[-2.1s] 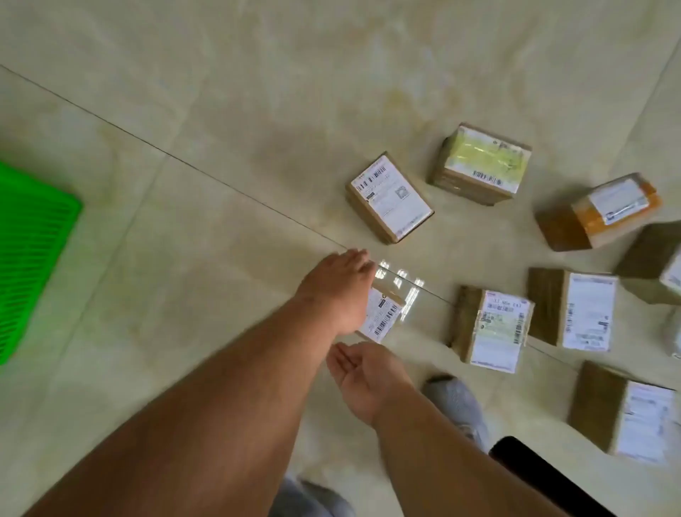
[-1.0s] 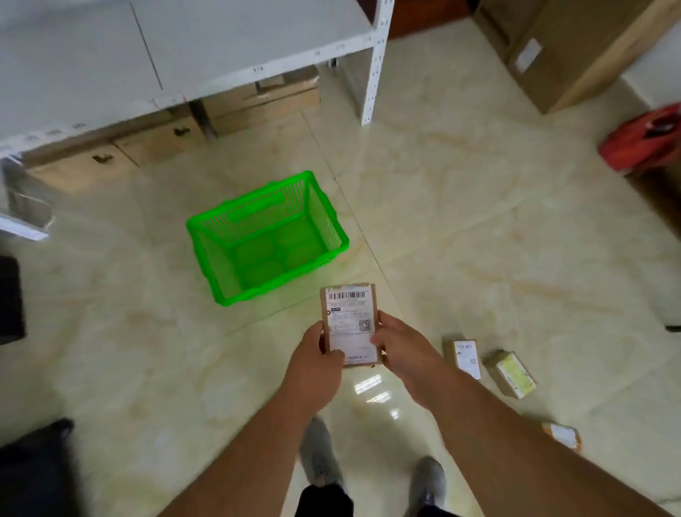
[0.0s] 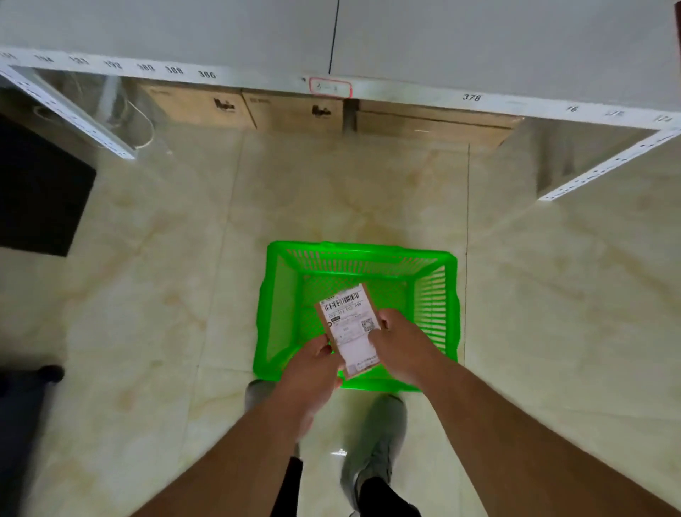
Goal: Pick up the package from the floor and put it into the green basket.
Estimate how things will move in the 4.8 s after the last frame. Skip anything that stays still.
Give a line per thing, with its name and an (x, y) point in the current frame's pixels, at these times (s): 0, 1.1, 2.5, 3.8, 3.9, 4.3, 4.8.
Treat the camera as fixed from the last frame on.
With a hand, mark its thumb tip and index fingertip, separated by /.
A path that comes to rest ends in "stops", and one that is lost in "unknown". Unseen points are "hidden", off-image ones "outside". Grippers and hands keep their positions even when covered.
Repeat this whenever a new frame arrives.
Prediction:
small cardboard box with white QR-code label: (351, 330) (319, 288) stops
small cardboard box with white QR-code label: outside outside outside outside outside (496, 515) (391, 359)
left hand: (348, 355)/(358, 342) (322, 307)/(322, 300) outside outside outside outside (386, 386)/(399, 371)
right hand: (371, 330)/(367, 322) (330, 291)/(330, 276) outside outside outside outside (414, 369)/(407, 355)

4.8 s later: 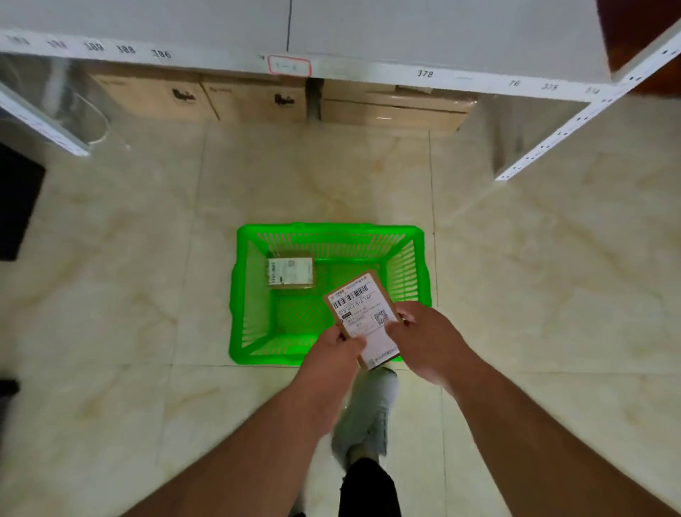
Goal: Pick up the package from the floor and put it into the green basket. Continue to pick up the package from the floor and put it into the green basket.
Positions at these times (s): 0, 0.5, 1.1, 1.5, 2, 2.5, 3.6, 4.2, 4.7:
small cardboard box with white QR-code label: (366, 320) (353, 285) (336, 277) (337, 270) stops
left hand: (362, 342)/(374, 327) (358, 295)/(361, 283) (345, 286)/(345, 277) (343, 286)/(342, 274) (364, 300)/(362, 292) (434, 421)/(426, 397) outside outside outside
right hand: (388, 321)/(381, 313) (369, 273)/(367, 271) (343, 274)/(343, 270) (345, 272)/(346, 257) (372, 281)/(375, 278) (476, 452)/(457, 444) outside outside outside

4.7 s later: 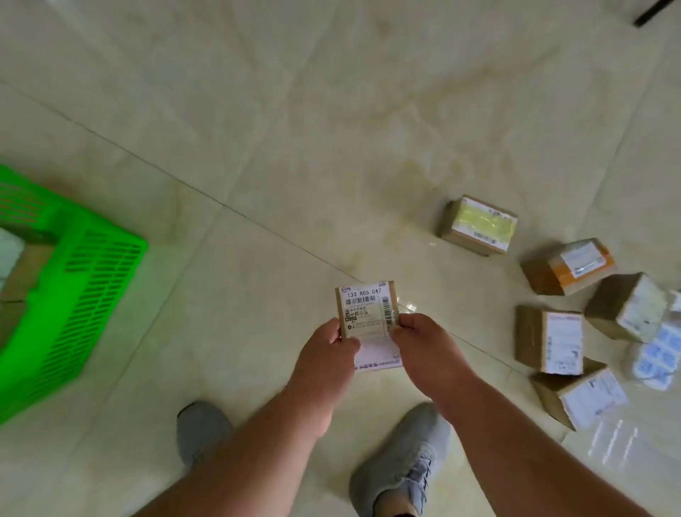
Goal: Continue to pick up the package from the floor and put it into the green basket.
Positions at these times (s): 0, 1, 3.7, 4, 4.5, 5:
small cardboard box with yellow-tinted white label: (369, 325) outside (8, 363) (9, 357) stops
left hand: (356, 344)/(373, 328) outside outside outside outside (190, 320)/(198, 293)
right hand: (396, 329)/(379, 332) outside outside outside outside (251, 313)/(294, 310)

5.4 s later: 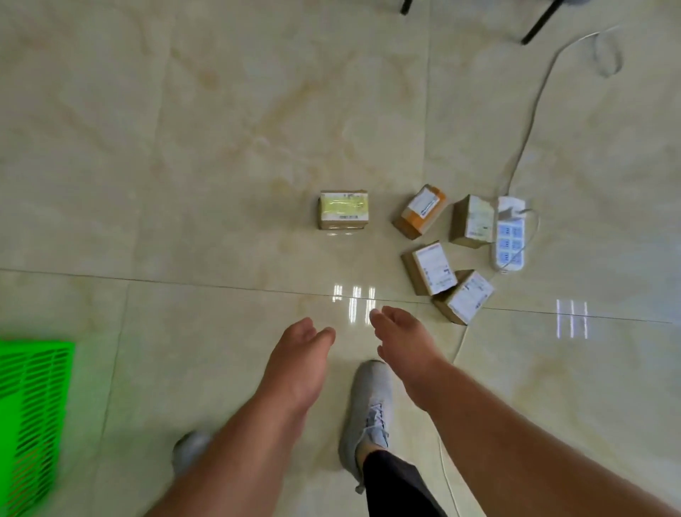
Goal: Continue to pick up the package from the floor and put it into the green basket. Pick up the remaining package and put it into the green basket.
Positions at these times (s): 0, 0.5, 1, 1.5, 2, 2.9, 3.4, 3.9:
small cardboard box with white label marked 900: (464, 296) (464, 296) (464, 296) (466, 298) (485, 302) (242, 294) (38, 379) outside
left hand: (332, 326)/(316, 318) (431, 322)/(402, 309) (480, 311)/(456, 299) (469, 304)/(460, 294) (495, 312)/(488, 305) (216, 339)/(225, 318) outside outside
right hand: (371, 309)/(372, 324) (471, 333)/(462, 347) (496, 325)/(486, 333) (481, 313)/(472, 315) (510, 320)/(500, 316) (260, 306)/(258, 309) (47, 393)/(37, 388) outside

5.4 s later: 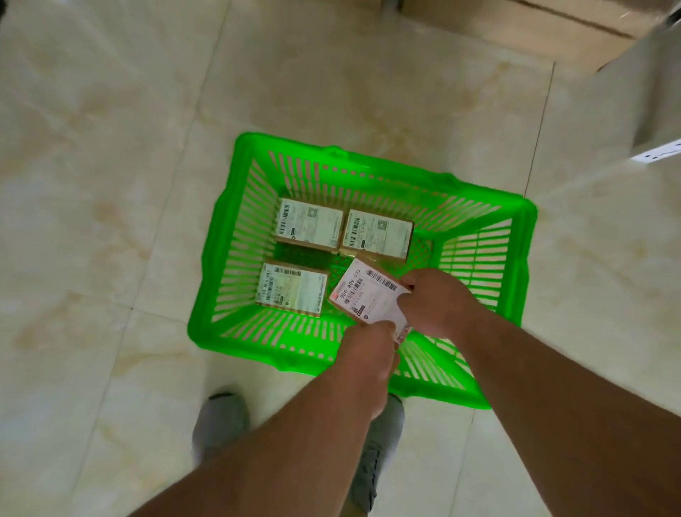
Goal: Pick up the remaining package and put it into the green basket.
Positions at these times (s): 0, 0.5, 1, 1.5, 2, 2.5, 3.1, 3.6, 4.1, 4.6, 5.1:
small cardboard box with white label marked 900: (372, 300) (365, 303) (359, 306) (351, 297) stops

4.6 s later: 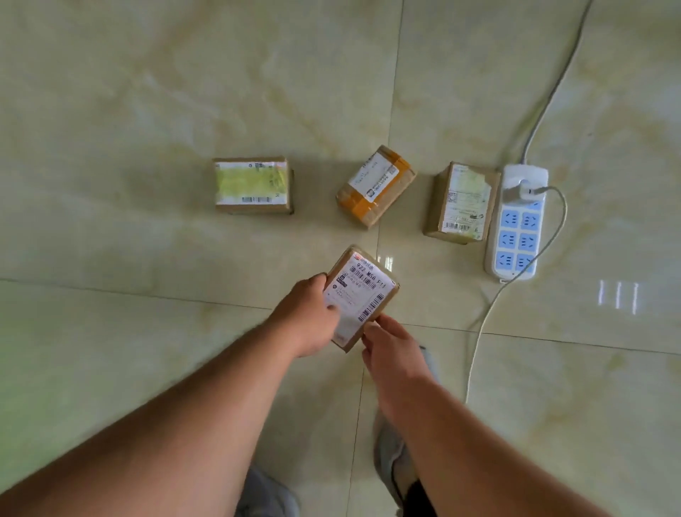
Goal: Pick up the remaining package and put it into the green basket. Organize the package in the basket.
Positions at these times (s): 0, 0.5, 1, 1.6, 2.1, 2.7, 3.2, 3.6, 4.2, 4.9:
small cardboard box with white label marked 922: (356, 297) (164, 361) outside outside outside outside outside outside outside outside
left hand: (332, 308)/(341, 297) (117, 412)/(134, 376) outside outside outside outside outside outside outside outside
right hand: (366, 332)/(351, 314) (169, 394)/(131, 384) outside outside outside outside outside outside outside outside

